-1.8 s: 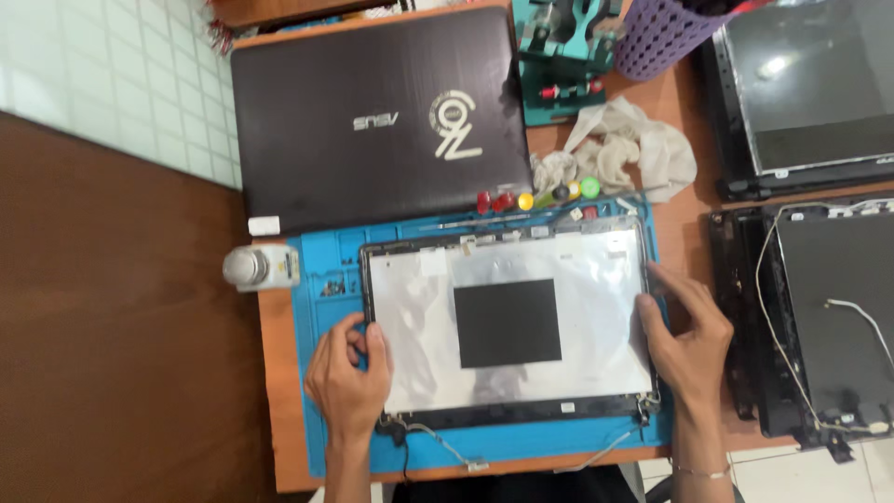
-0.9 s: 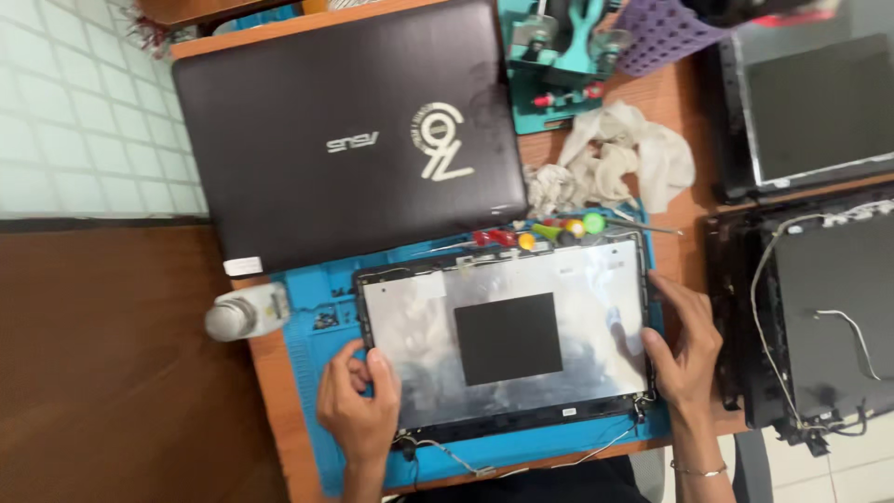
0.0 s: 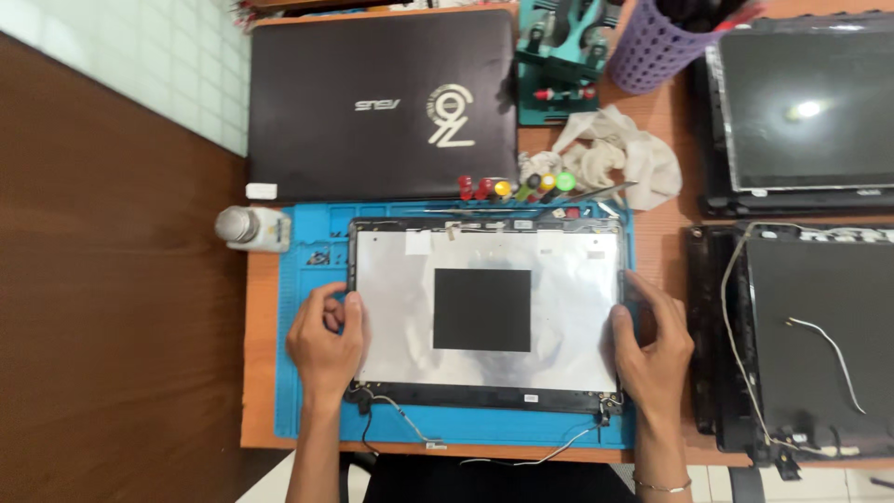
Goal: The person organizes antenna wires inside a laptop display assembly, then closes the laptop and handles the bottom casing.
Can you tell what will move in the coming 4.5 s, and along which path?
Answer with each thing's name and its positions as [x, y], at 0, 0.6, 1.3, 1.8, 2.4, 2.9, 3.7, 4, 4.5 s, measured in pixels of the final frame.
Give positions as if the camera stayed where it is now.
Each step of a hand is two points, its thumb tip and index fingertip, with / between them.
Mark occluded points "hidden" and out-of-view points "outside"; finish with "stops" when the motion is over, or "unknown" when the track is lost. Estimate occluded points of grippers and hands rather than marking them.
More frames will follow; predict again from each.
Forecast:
left hand: [354, 296]/[342, 288] [343, 317]/[344, 305] [339, 401]/[339, 384] [343, 399]/[342, 386] [342, 399]/[341, 389] stops
right hand: [618, 311]/[630, 276] [596, 311]/[609, 278] [395, 417]/[410, 398] [402, 413]/[413, 402] [391, 408]/[391, 394] [366, 419]/[387, 399] [382, 411]/[383, 398] [376, 408]/[373, 395] [377, 399]/[383, 393]

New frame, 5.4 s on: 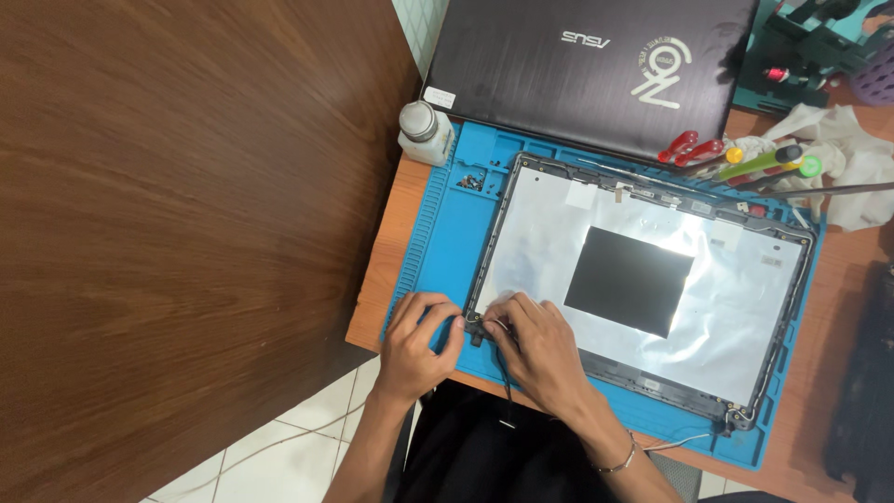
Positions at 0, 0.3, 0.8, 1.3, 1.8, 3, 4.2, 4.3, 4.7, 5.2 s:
thin gray wire with black display cable and connectors: [500, 324] [495, 325] [491, 322] [492, 323] [495, 319] [493, 318] [506, 317] [509, 316] [516, 315] [517, 313]
left hand: [456, 318]/[456, 313] [456, 318]/[456, 313] [455, 317]/[456, 311] [456, 315]/[455, 312] [456, 314]/[453, 310] [470, 321]/[466, 304] [473, 296]/[465, 285] [473, 291]/[467, 282] [480, 289]/[479, 278] [478, 283]/[476, 273]
right hand: [486, 324]/[491, 318] [488, 326]/[490, 321] [488, 322]/[489, 319] [489, 326]/[490, 324] [494, 322]/[493, 316] [488, 319]/[493, 313] [507, 326]/[509, 312] [511, 327]/[513, 312] [518, 327]/[521, 316] [521, 323]/[524, 312]

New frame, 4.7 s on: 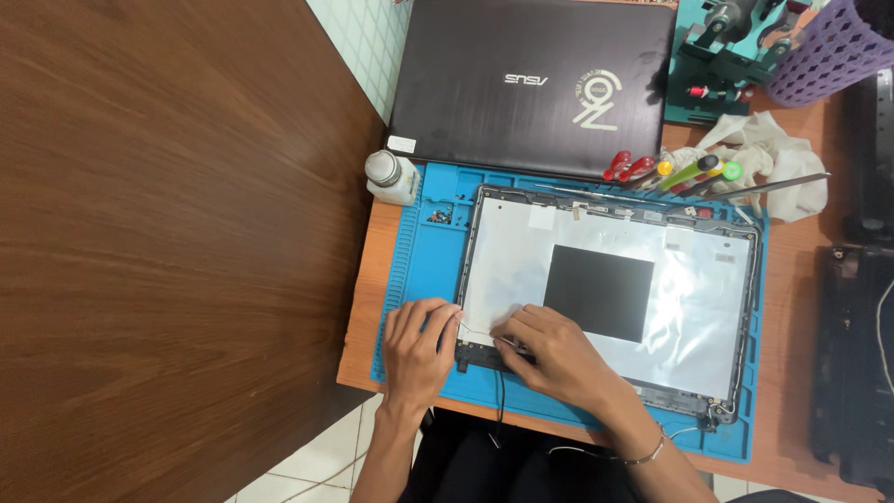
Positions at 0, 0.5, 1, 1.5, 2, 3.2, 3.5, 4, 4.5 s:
thin gray wire with black display cable and connectors: [494, 337] [496, 334] [497, 329] [498, 319] [501, 318] [504, 308] [504, 307] [504, 304] [529, 275]
left hand: [459, 316]/[456, 307] [455, 312]/[452, 302] [455, 299]/[453, 293] [449, 291]/[447, 287] [449, 285]/[446, 279] [453, 252]/[449, 252] [455, 252]/[448, 251] [453, 245]/[447, 242] [458, 241]/[458, 238]
right hand: [498, 348]/[499, 337] [500, 344]/[501, 333] [500, 338]/[501, 329] [503, 329]/[506, 320] [508, 328]/[512, 322] [511, 319]/[513, 312] [510, 318]/[514, 312] [512, 316]/[514, 309] [542, 291]/[537, 276]

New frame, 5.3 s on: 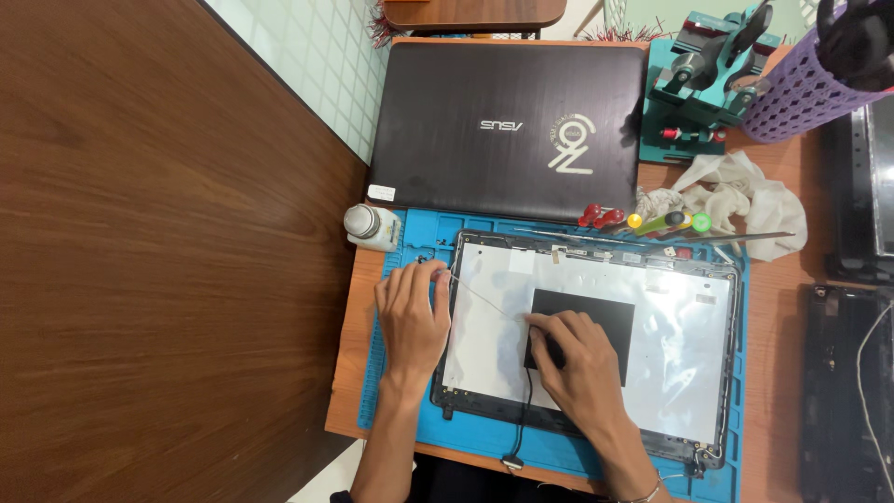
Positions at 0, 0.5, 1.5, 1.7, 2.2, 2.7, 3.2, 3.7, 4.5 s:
thin gray wire with black display cable and connectors: [524, 319] [529, 312] [533, 317] [537, 314] stops
left hand: [446, 275]/[442, 269] [446, 279]/[450, 271] [458, 253]/[452, 258] [460, 246]/[452, 251] [459, 230]/[453, 232] [460, 220]/[461, 220] [471, 234]/[464, 230] [479, 234]/[474, 234] [494, 233]/[497, 229]
right hand: [535, 334]/[529, 319] [549, 331]/[541, 310] [548, 324]/[546, 311] stops

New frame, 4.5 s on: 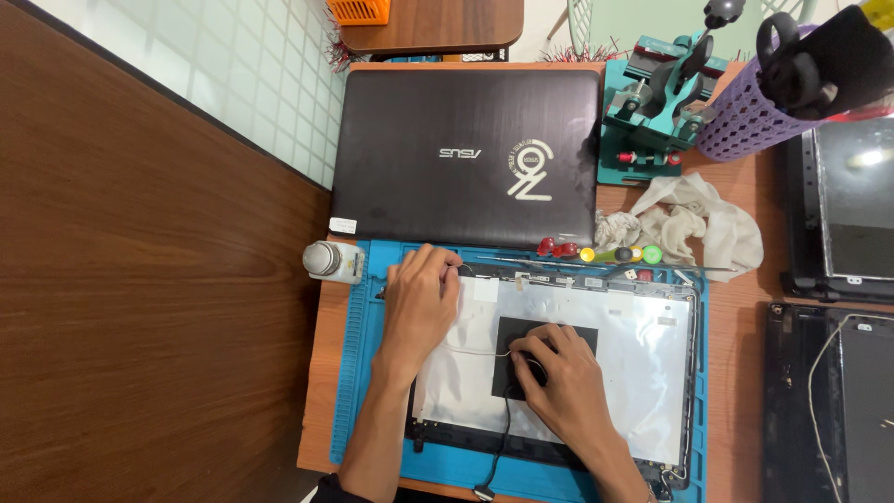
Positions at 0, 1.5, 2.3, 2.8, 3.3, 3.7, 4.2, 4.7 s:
left hand: [454, 271]/[458, 266] [462, 270]/[464, 269] [465, 282]/[462, 280] [470, 278]/[467, 277] [498, 286]/[494, 280] [501, 277]/[498, 279] [499, 272]/[495, 272] [488, 301]/[495, 285]

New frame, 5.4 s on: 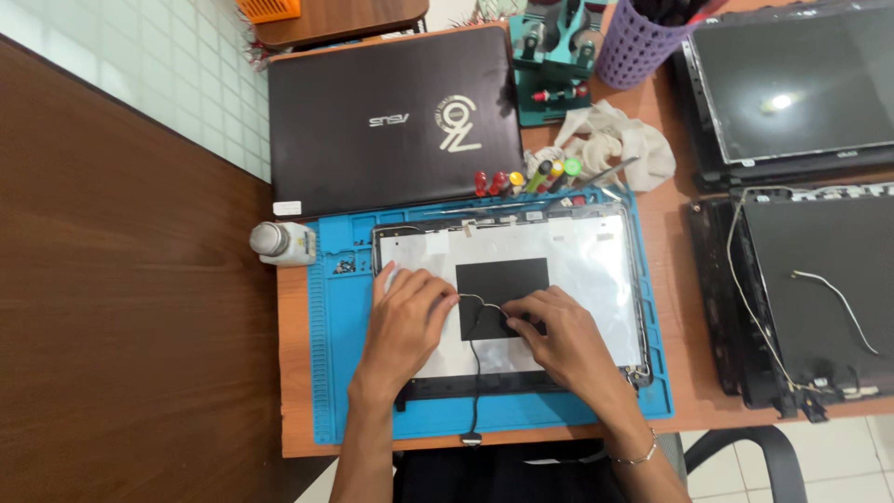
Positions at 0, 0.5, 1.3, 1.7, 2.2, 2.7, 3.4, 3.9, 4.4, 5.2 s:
thin gray wire with black display cable and connectors: [479, 299] [457, 303] stops
white antenna wire: hidden [587, 440] [587, 440] [618, 405] [619, 391] [621, 385] [614, 373] [619, 371] [624, 376] [634, 372]
left hand: [453, 297]/[450, 297] [544, 366]/[551, 343] [625, 408]/[602, 382] [640, 407]/[629, 396] [642, 402]/[636, 396] [643, 394]/[636, 386] [628, 372]/[624, 369] [639, 372]/[634, 370] [647, 390]/[635, 382] [656, 369]/[650, 366]
right hand: [511, 324]/[507, 310] [599, 366]/[595, 348] [666, 383]/[658, 362] [669, 386]/[662, 364] [666, 385]/[659, 363] [665, 389]/[660, 367] [666, 388]/[660, 369] [666, 387]/[661, 368] [674, 385]/[665, 366] [674, 384]/[668, 366]

